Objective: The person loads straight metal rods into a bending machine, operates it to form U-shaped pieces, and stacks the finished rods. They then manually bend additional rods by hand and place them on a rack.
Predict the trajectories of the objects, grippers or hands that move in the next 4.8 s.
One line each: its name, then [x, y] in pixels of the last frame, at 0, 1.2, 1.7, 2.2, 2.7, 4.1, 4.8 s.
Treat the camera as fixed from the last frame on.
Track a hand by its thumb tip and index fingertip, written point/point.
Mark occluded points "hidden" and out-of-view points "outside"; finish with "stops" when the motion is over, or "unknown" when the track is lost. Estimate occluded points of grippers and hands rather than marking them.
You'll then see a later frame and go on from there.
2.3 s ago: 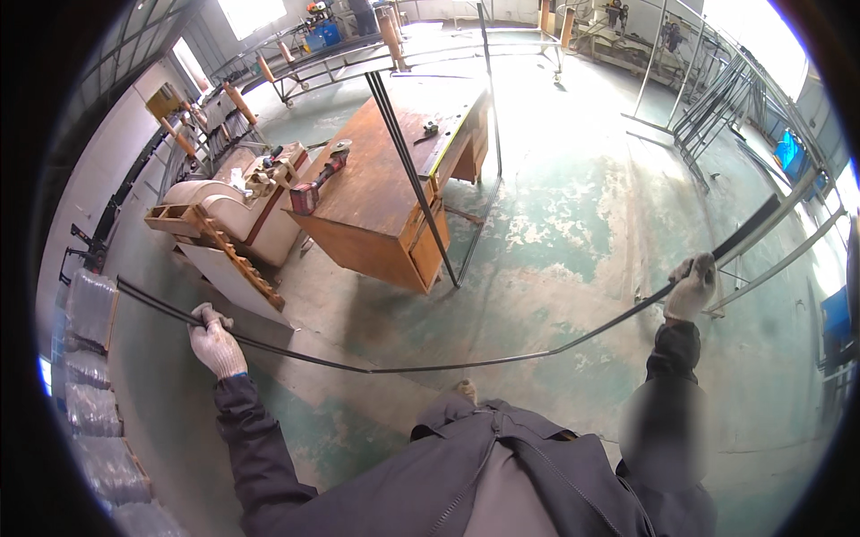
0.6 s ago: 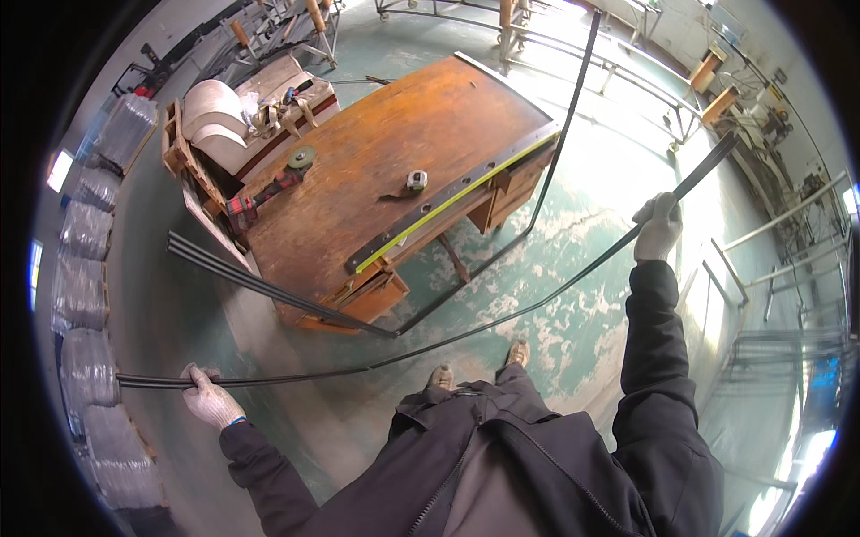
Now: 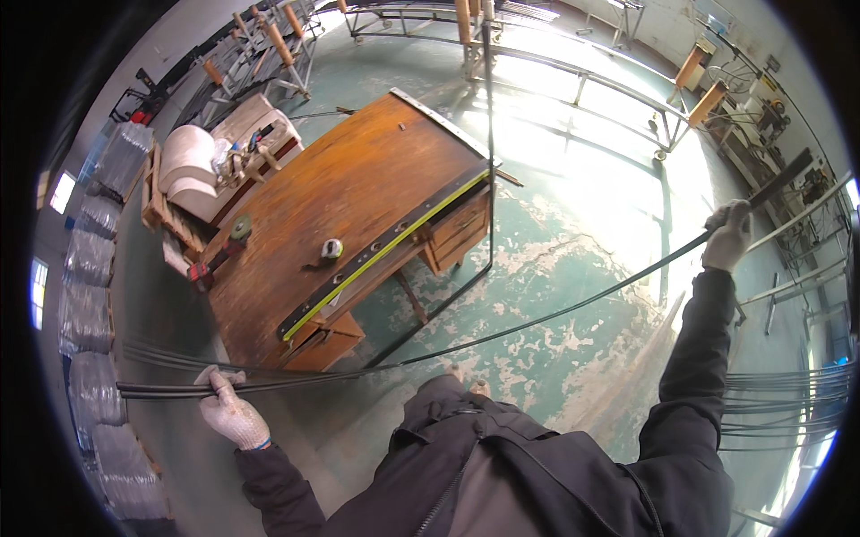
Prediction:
bundle of U-shaped black metal rods: [494, 336] [641, 212] [596, 133] [577, 106] [575, 101] [586, 108] [590, 111]
left hand: [211, 372]/[218, 367] [573, 26]/[572, 27] outside outside outside [498, 2]/[495, 3] [499, 1]/[495, 3]
right hand: [746, 201]/[728, 208] [810, 195]/[803, 198] [736, 95]/[730, 99] [704, 72]/[699, 76] [686, 53]/[683, 59] [688, 60]/[687, 63] [690, 60]/[691, 65]

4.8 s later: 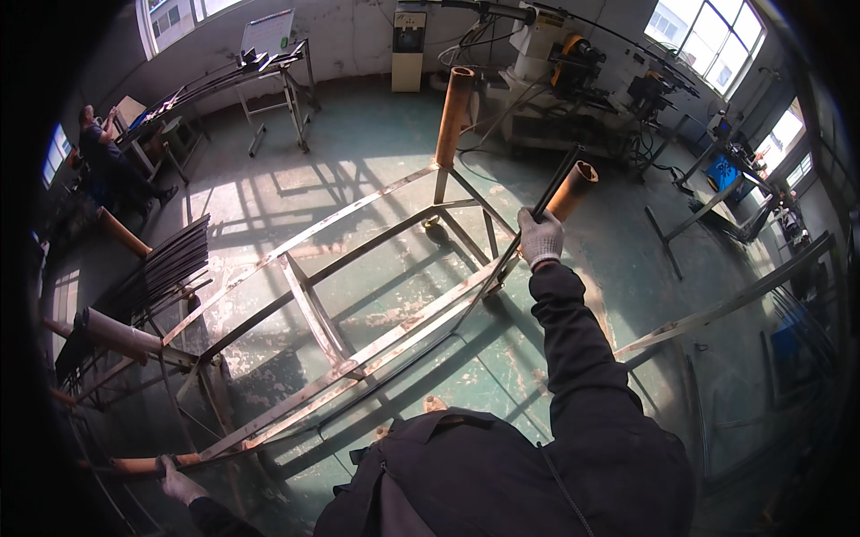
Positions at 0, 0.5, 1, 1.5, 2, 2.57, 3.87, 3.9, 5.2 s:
bundle of U-shaped black metal rods: [390, 380] [391, 378] [388, 380] [370, 402] stops
left hand: [162, 453]/[163, 454] [157, 436]/[158, 435] [156, 434]/[157, 433] [263, 486]/[256, 488] outside outside outside outside [695, 509]/[695, 510]
right hand: [524, 211]/[526, 215] [508, 200]/[514, 199] [494, 195]/[504, 191] [508, 221]/[522, 212] [421, 411]/[418, 408] [409, 524]/[407, 521] unknown

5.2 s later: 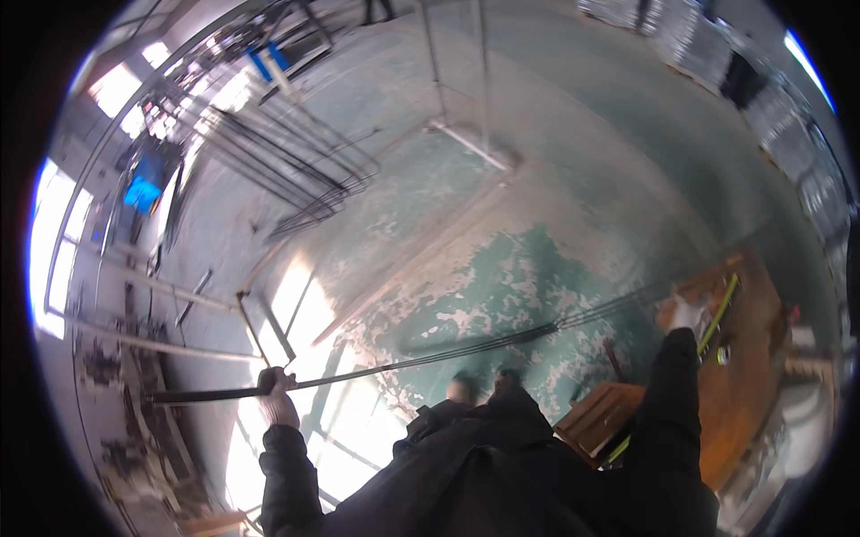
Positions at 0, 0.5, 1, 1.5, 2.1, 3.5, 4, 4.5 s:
bundle of U-shaped black metal rods: [470, 349] [436, 373] [361, 372] [305, 390] [219, 412] [123, 389] [111, 295] [108, 257]
left hand: [281, 374]/[282, 375] [259, 412]/[262, 411] [200, 432]/[203, 430] [165, 441]/[168, 441] [137, 473]/[142, 479] [93, 399]/[95, 397] [80, 364]/[81, 361] [81, 318]/[82, 315]
right hand: [672, 288]/[695, 283] [640, 226]/[636, 232] [519, 204]/[523, 223] [369, 211]/[371, 220] [152, 305]/[162, 307] [110, 386]/[111, 382] [100, 314]/[101, 313] [96, 255]/[96, 254]

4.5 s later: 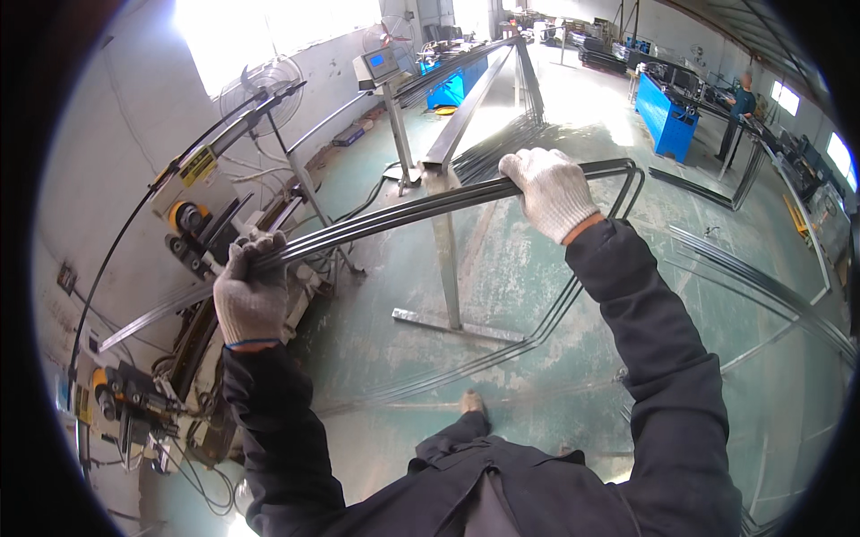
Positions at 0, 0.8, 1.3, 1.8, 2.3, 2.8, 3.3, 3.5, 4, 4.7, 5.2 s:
bundle of U-shaped black metal rods: [578, 279] [547, 130] [506, 124] [506, 124] [506, 124] hidden hidden hidden hidden hidden hidden
single U-shaped black metal rod: hidden hidden [521, 123] [514, 145] [475, 413] hidden hidden hidden hidden hidden hidden
left hand: [230, 242]/[244, 246] [359, 158]/[372, 156] [351, 207]/[365, 203] [387, 416]/[389, 408] outside outside unknown
right hand: [511, 175]/[511, 169] [488, 91]/[481, 88] [488, 118]/[487, 112] [462, 138]/[456, 137] [343, 424]/[339, 417] unknown

